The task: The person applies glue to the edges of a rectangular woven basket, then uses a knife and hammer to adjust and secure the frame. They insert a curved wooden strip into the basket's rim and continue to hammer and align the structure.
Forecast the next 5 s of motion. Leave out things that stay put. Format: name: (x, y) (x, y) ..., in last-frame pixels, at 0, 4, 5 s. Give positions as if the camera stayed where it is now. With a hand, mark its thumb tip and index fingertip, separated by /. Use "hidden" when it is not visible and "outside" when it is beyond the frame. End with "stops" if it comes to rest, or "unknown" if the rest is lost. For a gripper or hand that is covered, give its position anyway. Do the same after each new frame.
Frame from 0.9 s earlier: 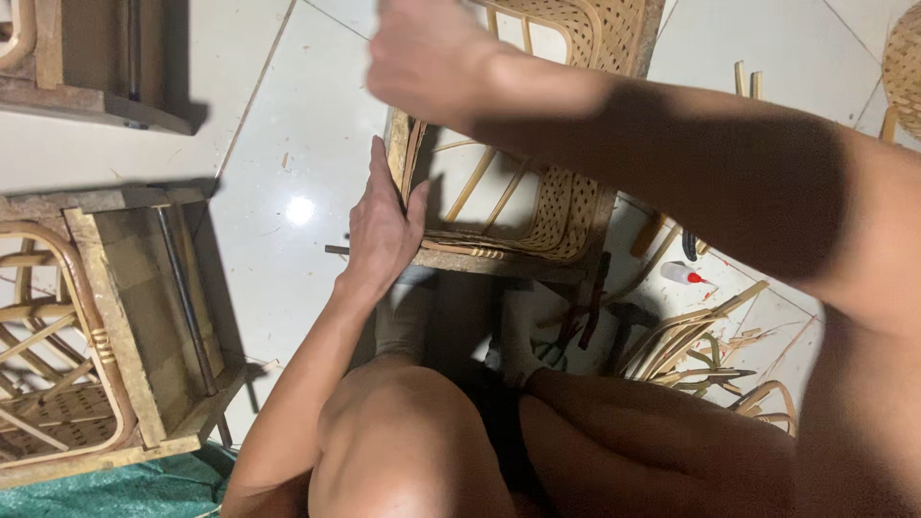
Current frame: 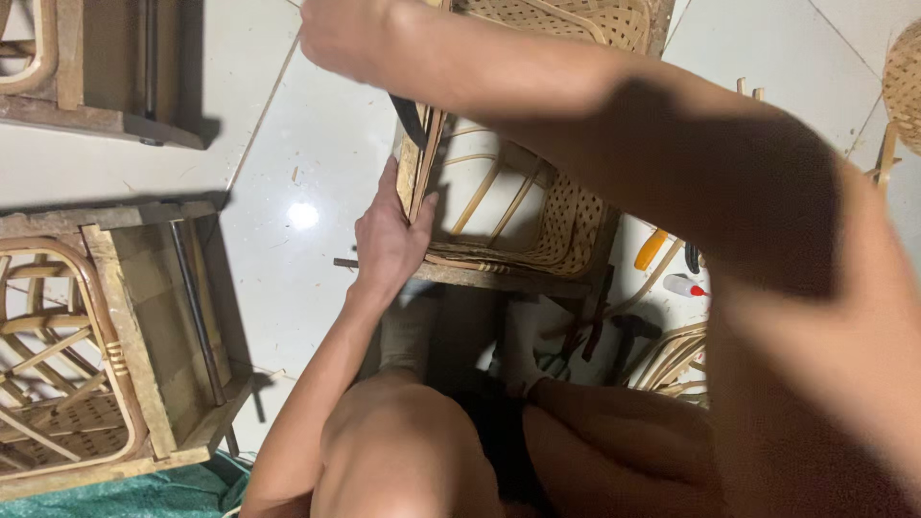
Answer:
rectangular woven basket in wooden frame: (525, 141) (520, 139) (509, 158)
dark-bladed knife with wooden handle: (403, 107) hidden (704, 19)
left hand: (431, 197)/(386, 154) (470, 98)/(420, 19) (609, 64)/(568, 23)
right hand: (375, 50)/(378, 52) (769, 11)/(771, 22) (724, 25)/(725, 25)

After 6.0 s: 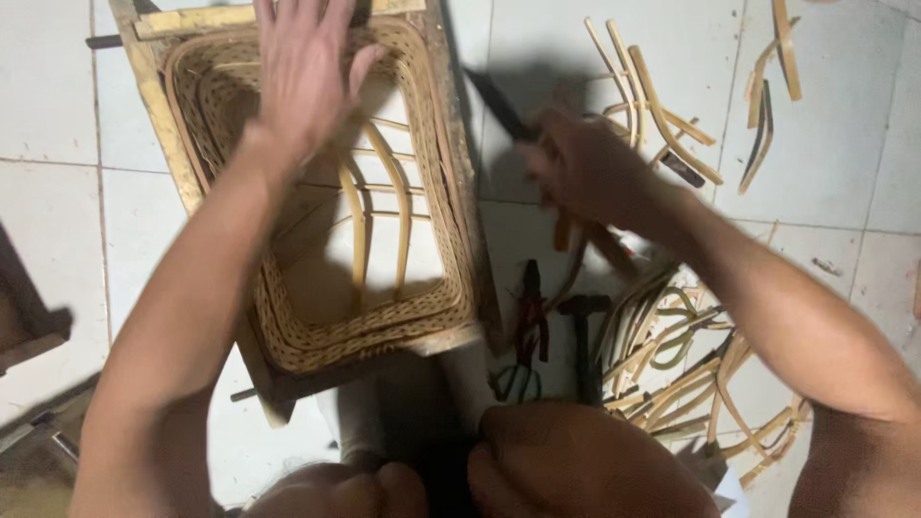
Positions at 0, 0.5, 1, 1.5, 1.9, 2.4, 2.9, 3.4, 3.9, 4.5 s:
dark-bladed knife with wooden handle: (551, 165) (553, 214) (542, 193) (539, 226) (540, 289) (540, 359) (580, 348) (583, 327) (576, 324) hidden
left hand: (385, 42)/outside (474, 189)/(441, 152) (467, 185)/(440, 152) (477, 189)/(450, 149) (431, 364)/(417, 306) (354, 327)/(356, 293) (370, 368)/(344, 324) (231, 325)/(181, 291) (272, 297)/(155, 264) (221, 237)/(105, 204)
right hand: (531, 151)/(524, 147) (511, 181)/(496, 162) (495, 161)/(506, 184) (496, 196)/(491, 198) (550, 342)/(534, 300) (548, 373)/(524, 343) (571, 346)/(562, 322) (569, 344)/(574, 302) (560, 352)/(575, 305) (574, 332)/(590, 325)

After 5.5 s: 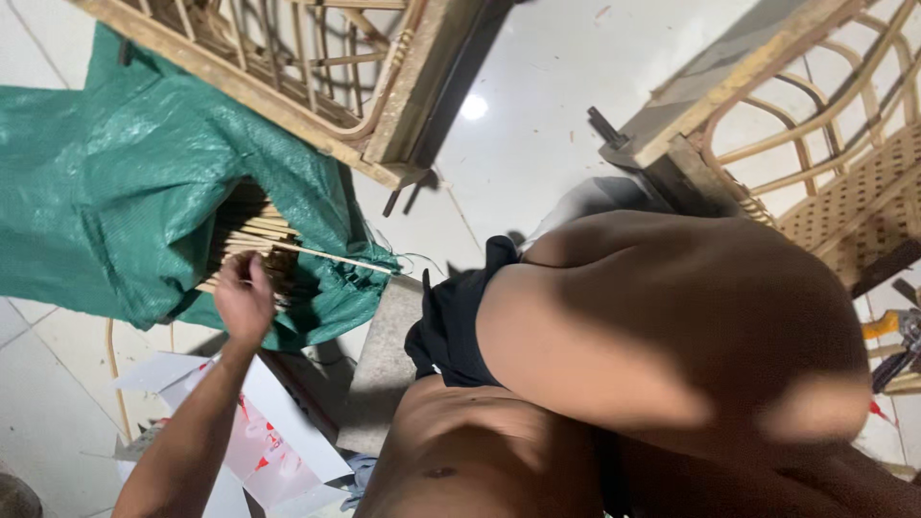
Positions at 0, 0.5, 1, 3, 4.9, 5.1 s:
rectangular woven basket in wooden frame: (813, 158) (813, 158) (813, 158) (813, 158) (877, 151) (844, 142)
long pale rattan strip: hidden (288, 264) (271, 237) (779, 461) (764, 249) (744, 248)
left hand: (260, 259)/(259, 257) (272, 259)/(278, 237) (305, 248)/(297, 243) outside (841, 42)/outside (772, 70)/outside

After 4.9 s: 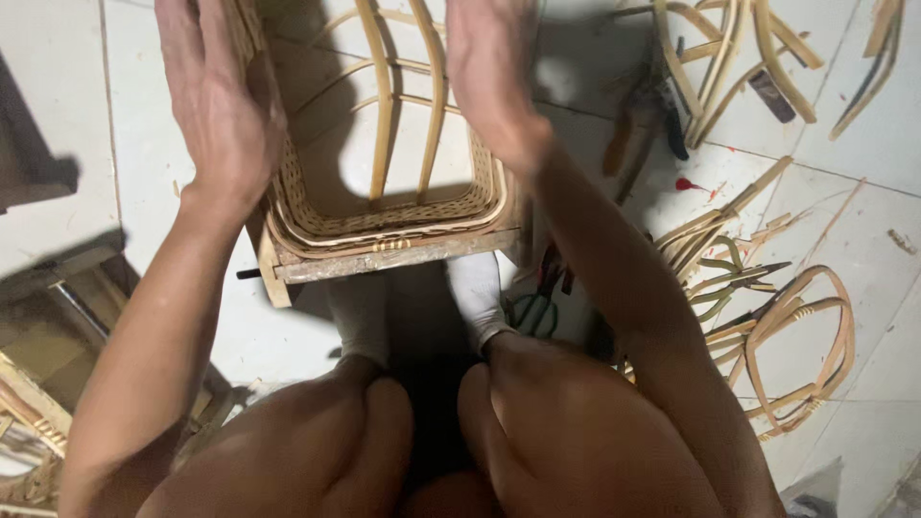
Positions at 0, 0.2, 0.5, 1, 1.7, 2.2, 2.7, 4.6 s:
rectangular woven basket in wooden frame: (377, 101) (373, 99) (366, 84) (359, 101) (362, 112) (358, 104) (363, 87) (392, 102)
long pale rattan strip: (391, 233) (393, 235) (387, 219) (389, 244) (348, 265) (408, 261) (410, 249) (333, 259)
left hand: (251, 85)/outside (252, 132)/(200, 46) (253, 161)/(201, 61) (362, 244)/(305, 263) (481, 244)/(479, 235) (403, 85)/(417, 82) unknown

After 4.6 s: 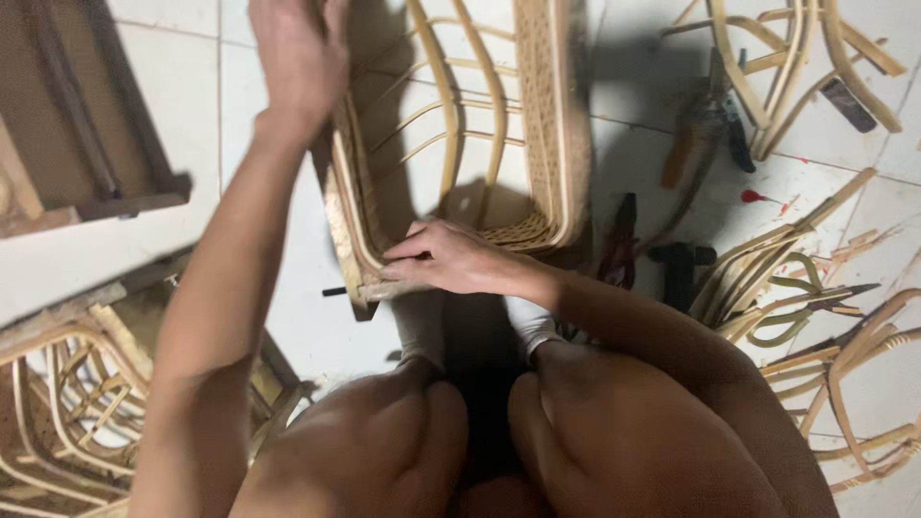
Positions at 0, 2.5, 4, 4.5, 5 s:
rectangular woven basket in wooden frame: (449, 122) (432, 112) (429, 106) (434, 107) (408, 116)
long pale rattan strip: (396, 270) (443, 264) (453, 263) (459, 265) (429, 274)
right hand: (394, 270)/(391, 252) (322, 18)/(320, 1) unknown

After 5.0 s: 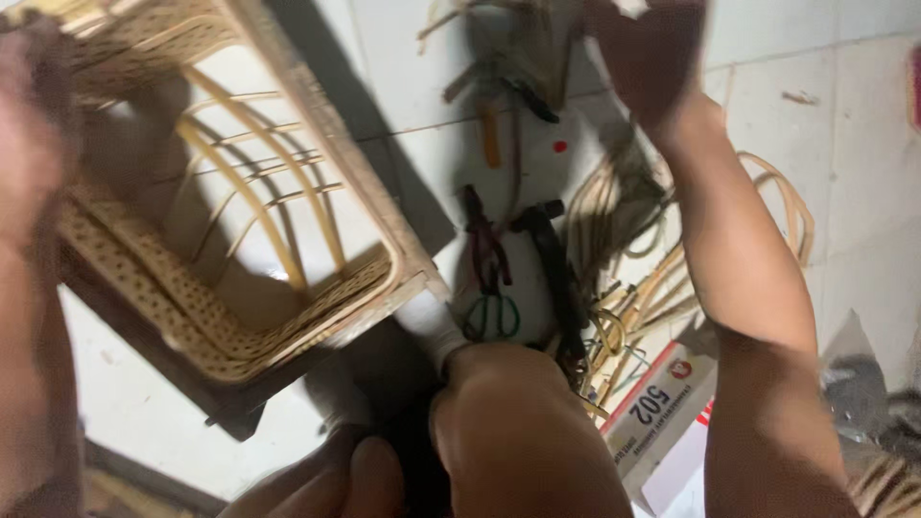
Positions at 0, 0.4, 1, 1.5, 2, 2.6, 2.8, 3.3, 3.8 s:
rectangular woven basket in wooden frame: (223, 194) (202, 187) (242, 190) (241, 184) (251, 189) (252, 185) (253, 185) (257, 189) (250, 187)
long pale rattan strip: (319, 338) (303, 331) (336, 320) (336, 319) (345, 321) (348, 321) (348, 322) (352, 324) (343, 320)
orange and black pruning shears: (504, 94) (504, 94) (517, 82) (541, 64) (358, 137) (222, 129) (212, 118) (203, 111) (190, 105)
left hand: (42, 71)/(53, 46) (58, 79)/(67, 75) (74, 50)/(80, 28) (65, 51)/(69, 49) (80, 49)/(74, 55) (98, 60)/(89, 50) (104, 67)/(93, 53) (110, 74)/(98, 57) (90, 66)/(92, 43)
right hand: (620, 14)/(631, 21) (571, 144)/(571, 132) (506, 111)/(545, 84) (546, 72)/(550, 19) (337, 184)/(334, 173) (219, 155)/(221, 134) (208, 141)/(216, 127) (190, 134)/(197, 111) (189, 129)/(198, 122)

